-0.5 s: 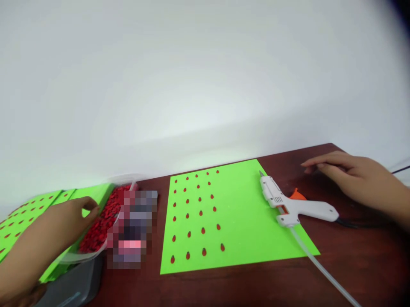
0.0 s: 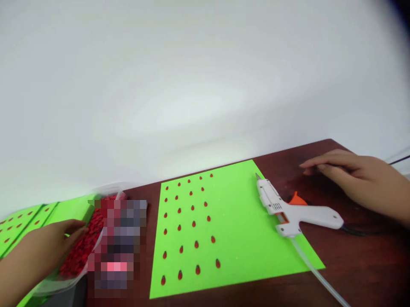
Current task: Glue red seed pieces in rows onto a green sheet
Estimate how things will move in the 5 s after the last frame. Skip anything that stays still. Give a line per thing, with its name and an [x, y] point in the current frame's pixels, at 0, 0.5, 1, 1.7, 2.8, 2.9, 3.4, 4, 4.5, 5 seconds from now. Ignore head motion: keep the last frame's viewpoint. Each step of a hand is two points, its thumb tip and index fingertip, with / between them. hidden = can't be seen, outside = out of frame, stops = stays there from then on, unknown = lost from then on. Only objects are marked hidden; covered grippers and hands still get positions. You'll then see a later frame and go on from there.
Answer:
right hand: [316, 166]/[302, 168] [318, 166]/[304, 167] [318, 165]/[303, 166] [317, 165]/[302, 167] [317, 166]/[302, 167] [318, 166]/[302, 167] [318, 166]/[303, 168] [307, 170]/[294, 171] [305, 171]/[293, 172] [300, 175]/[287, 172]

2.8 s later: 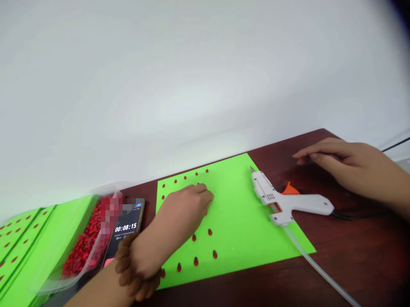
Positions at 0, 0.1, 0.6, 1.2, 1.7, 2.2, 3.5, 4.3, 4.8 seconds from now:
left hand: [203, 202]/[205, 207] [198, 205]/[204, 210] [196, 200]/[202, 197] [205, 200]/[204, 205] [203, 199]/[203, 201] [203, 181]/[202, 181] [202, 182]/[208, 179] [195, 179]/[201, 174] unknown
right hand: [309, 156]/[295, 158] [309, 156]/[295, 158] [309, 156]/[296, 159] [299, 161]/[287, 163] [297, 162]/[287, 163] [293, 165]/[281, 164] [292, 166]/[281, 164] [293, 167]/[281, 165] [295, 171]/[284, 166]

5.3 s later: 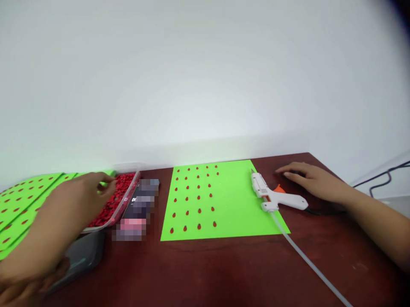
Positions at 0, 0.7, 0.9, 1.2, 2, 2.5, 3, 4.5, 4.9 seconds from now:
left hand: [120, 183]/[114, 192] [213, 180]/[212, 183] [210, 181]/[211, 183] [210, 184]/[210, 187] [215, 184]/[213, 186] [215, 184]/[213, 185] [215, 184]/[212, 186] [213, 182]/[213, 183] [213, 179]/[212, 182]

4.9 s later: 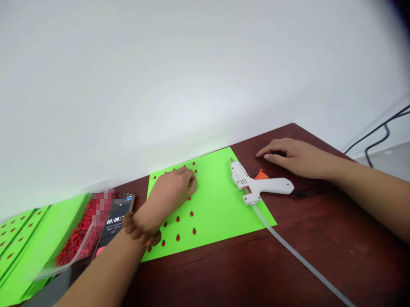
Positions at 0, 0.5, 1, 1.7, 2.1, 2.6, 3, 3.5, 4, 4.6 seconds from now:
left hand: [190, 181]/[191, 184] [193, 182]/[195, 184] [194, 184]/[196, 184] [195, 183]/[194, 186] [187, 182]/[187, 183] [68, 224]/[73, 226] [89, 225]/[82, 235] [155, 206]/[158, 209] [212, 227]/[222, 221] [184, 205]/[184, 204]

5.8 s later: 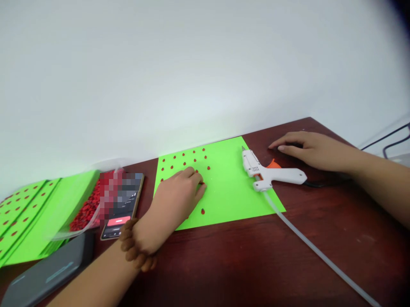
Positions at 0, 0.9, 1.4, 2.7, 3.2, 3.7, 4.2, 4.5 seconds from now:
left hand: [202, 185]/[198, 186] [200, 186]/[201, 187] [199, 186]/[200, 187] [206, 180]/[208, 180] [208, 179]/[207, 181] [191, 169]/[192, 168] unknown

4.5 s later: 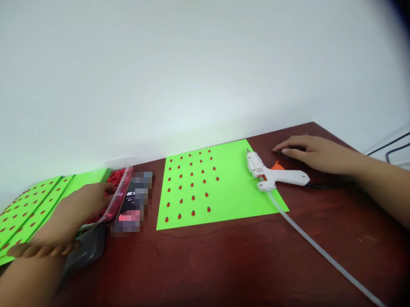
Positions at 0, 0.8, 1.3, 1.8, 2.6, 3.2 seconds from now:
left hand: [116, 189]/[118, 196] [172, 191]/[178, 186] [213, 195]/[216, 194] [211, 200]/[217, 201] [215, 191]/[221, 193] [216, 189]/[221, 190]

